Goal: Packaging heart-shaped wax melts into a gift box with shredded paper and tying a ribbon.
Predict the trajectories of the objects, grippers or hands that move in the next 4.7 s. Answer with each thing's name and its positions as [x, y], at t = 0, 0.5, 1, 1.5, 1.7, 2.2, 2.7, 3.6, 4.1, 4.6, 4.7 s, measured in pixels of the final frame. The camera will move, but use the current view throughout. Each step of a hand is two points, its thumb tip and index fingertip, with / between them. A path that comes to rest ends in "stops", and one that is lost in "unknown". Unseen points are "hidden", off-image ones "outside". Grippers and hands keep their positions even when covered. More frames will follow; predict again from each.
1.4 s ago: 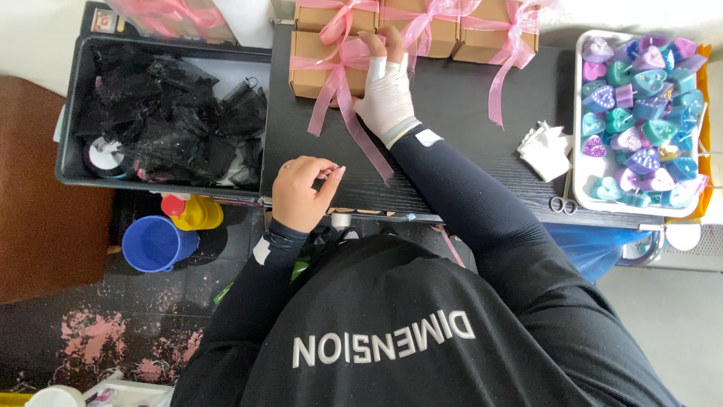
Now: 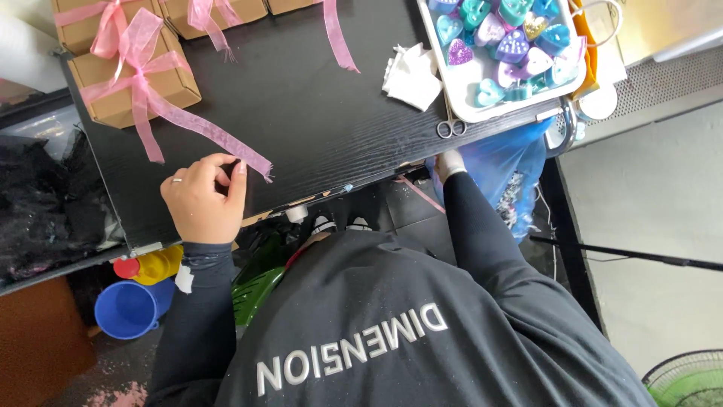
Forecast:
open cardboard box with hinged lid: hidden hidden hidden [446, 178] [443, 185] [446, 201] [505, 185] [323, 91] [340, 84] stops
bunch of black, white and blue shredded paper: hidden hidden hidden hidden hidden hidden hidden hidden [524, 202] [524, 202] [502, 203]
blue plastic bag: [506, 175] [506, 175] [506, 175] [506, 175] [506, 175] [506, 175] [506, 175] [506, 175] [501, 192] [483, 190] [493, 192]
left hand: [242, 164]/[235, 165] [246, 167]/[240, 170] [249, 161]/[243, 164] [244, 161]/[238, 165] [243, 161]/[236, 165] [242, 160]/[236, 165] [243, 159]/[238, 164] [357, 165]/[352, 136] [369, 152]/[372, 144] [491, 194]/[493, 189] [476, 181]/[473, 181]
right hand: [438, 139]/[436, 143] [428, 130]/[421, 132] [448, 157]/[438, 153] [451, 174]/[451, 174] [451, 179]/[453, 184] [460, 220]/[444, 204] [500, 281]/[501, 253] [462, 171]/[470, 159] [466, 222]/[466, 218] [407, 220]/[402, 208] [412, 230]/[405, 221]

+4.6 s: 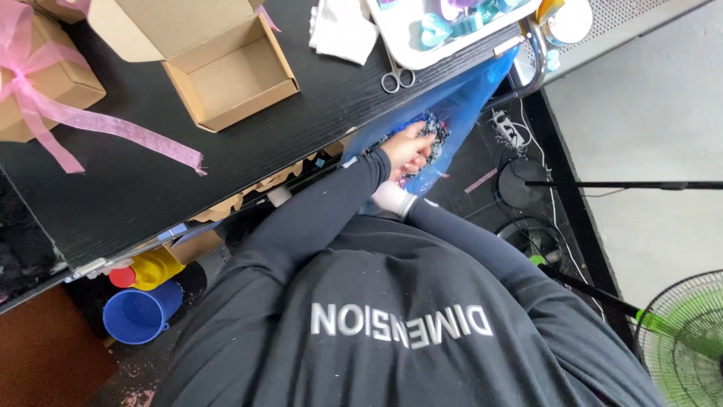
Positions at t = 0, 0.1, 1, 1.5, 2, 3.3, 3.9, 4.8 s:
bunch of black, white and blue shredded paper: [425, 141] [423, 150] [421, 136] [397, 147] [399, 139] [386, 151] [410, 129] [425, 125]
blue plastic bag: [427, 138] [432, 137] [402, 129] stops
left hand: [434, 140]/[437, 134] [422, 129]/[421, 129] [412, 155]/[406, 118] [375, 151]/[382, 150] [395, 164]/[399, 114] [391, 175]/[378, 120] [377, 165]/[372, 153] [384, 169]/[375, 120]
right hand: [363, 187]/[355, 175] [365, 197]/[357, 189] [444, 125]/[454, 101] [412, 160]/[434, 125] [403, 153]/[426, 111] [405, 158]/[401, 117] [434, 121]/[428, 102] [442, 118]/[432, 105]

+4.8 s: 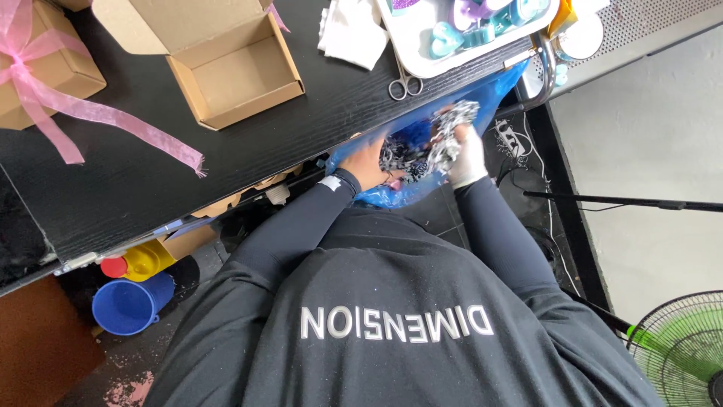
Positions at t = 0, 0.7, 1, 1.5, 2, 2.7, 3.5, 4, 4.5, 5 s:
bunch of black, white and blue shredded paper: [447, 133] [436, 152] [415, 166] [434, 151] [514, 130] [497, 151] [417, 196] [302, 203] [224, 185] [214, 166]
left hand: [395, 175]/[388, 125] [382, 170]/[392, 154] [384, 167]/[389, 159] [380, 171]/[385, 163] [378, 158]/[384, 149] [408, 181]/[419, 132] [367, 182]/[397, 165] [313, 220]/[303, 151] [247, 184]/[233, 131] [214, 143]/[201, 93]
right hand: [457, 127]/[447, 113] [438, 151]/[427, 137] [428, 180]/[434, 166] [433, 152]/[420, 125] [538, 104]/[512, 109] [509, 136]/[494, 128] [432, 185]/[407, 177] [304, 197]/[298, 175] [285, 234]/[247, 174] [256, 219]/[240, 171]

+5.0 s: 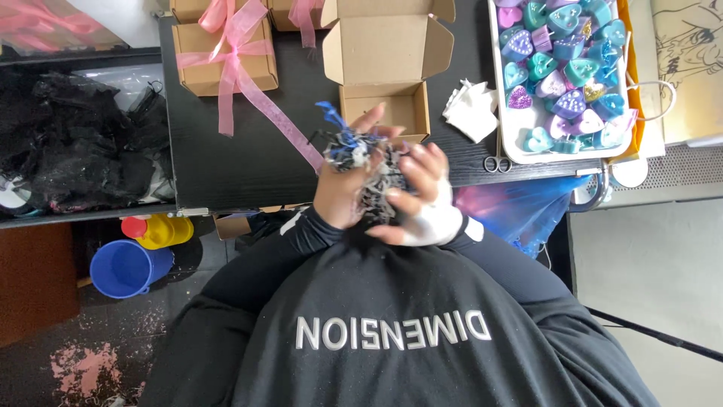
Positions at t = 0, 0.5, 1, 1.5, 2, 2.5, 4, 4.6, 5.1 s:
bunch of black, white and blue shredded paper: [368, 172] [401, 176] [406, 150] [375, 149] [394, 169] [380, 171] [408, 160] [426, 150] [403, 163]
left hand: [379, 155]/[378, 114] [372, 164]/[396, 152] [392, 170]/[397, 100] [378, 121]/[376, 90] [367, 138]/[397, 94] [363, 139]/[401, 116] [430, 143]/[428, 131] [489, 183]/[485, 182] [495, 174]/[496, 175]
right hand: [378, 223]/[396, 184] [379, 173]/[393, 155] [386, 147]/[392, 126] [381, 215]/[395, 154] [408, 164]/[398, 128] [374, 174]/[366, 138] [394, 213]/[405, 198] [430, 133]/[434, 142] [435, 132]/[419, 127]

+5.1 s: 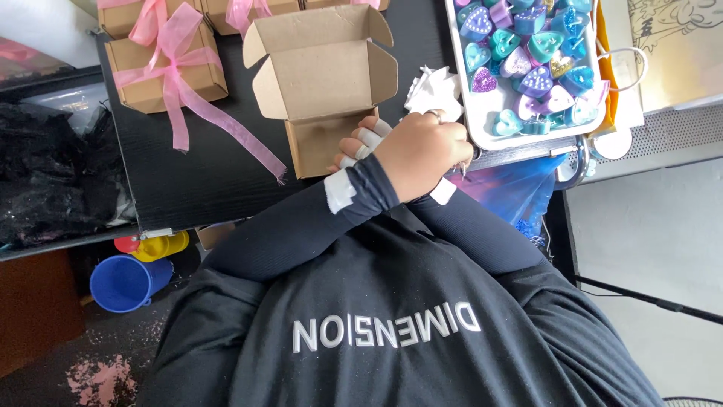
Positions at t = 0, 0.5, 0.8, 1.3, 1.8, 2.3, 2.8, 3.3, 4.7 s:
open cardboard box with hinged lid: [327, 105] [334, 94] [350, 100] [342, 100] [342, 100] [342, 100] [342, 100] [357, 108] [356, 93]
bunch of black, white and blue shredded paper: [361, 161] [325, 185] [318, 194] [340, 198] [338, 166] [348, 174] [354, 164] [368, 151] [354, 129]
left hand: [458, 161]/[459, 162] [343, 158]/[340, 159] [331, 171]/[332, 175] [338, 155]/[364, 152] [263, 123]/[333, 90] [345, 158]/[363, 125] [362, 145]/[370, 134] [396, 182]/[399, 128] [358, 178]/[353, 144]
right hand: [395, 124]/[376, 121] [349, 161]/[347, 141] [364, 155]/[373, 150] [327, 229]/[325, 172] [331, 208]/[319, 187] [355, 183]/[343, 145] [353, 208]/[372, 110] [382, 184]/[389, 170] [369, 182]/[361, 159]

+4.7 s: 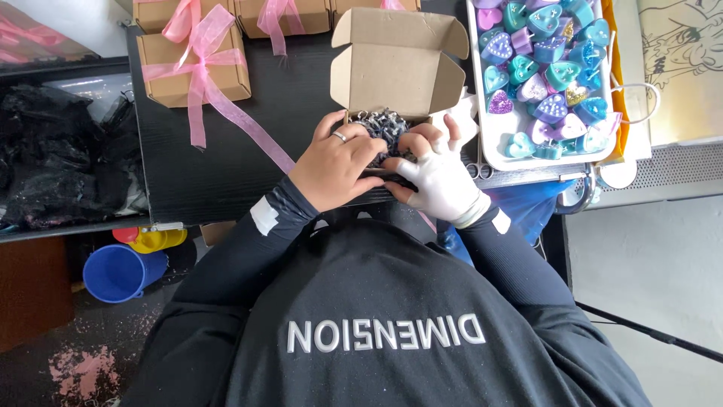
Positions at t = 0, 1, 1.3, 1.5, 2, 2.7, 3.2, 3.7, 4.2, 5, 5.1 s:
left hand: [381, 183]/[380, 150] [372, 192]/[357, 159] [377, 184]/[369, 155] [377, 192]/[369, 159] [363, 184]/[352, 156] [369, 180]/[363, 160] [368, 179]/[359, 166] [372, 176]/[365, 170] [376, 177]/[360, 129] [381, 176]/[372, 134] [386, 175]/[382, 131]
right hand: [390, 189]/[386, 166] [397, 205]/[416, 147] [393, 203]/[406, 153] [388, 200]/[402, 159] [364, 185]/[368, 170] [381, 187]/[375, 164] [375, 195]/[390, 170] [374, 193]/[387, 164] [380, 201]/[395, 144] [369, 204]/[372, 135] [371, 204]/[375, 139]

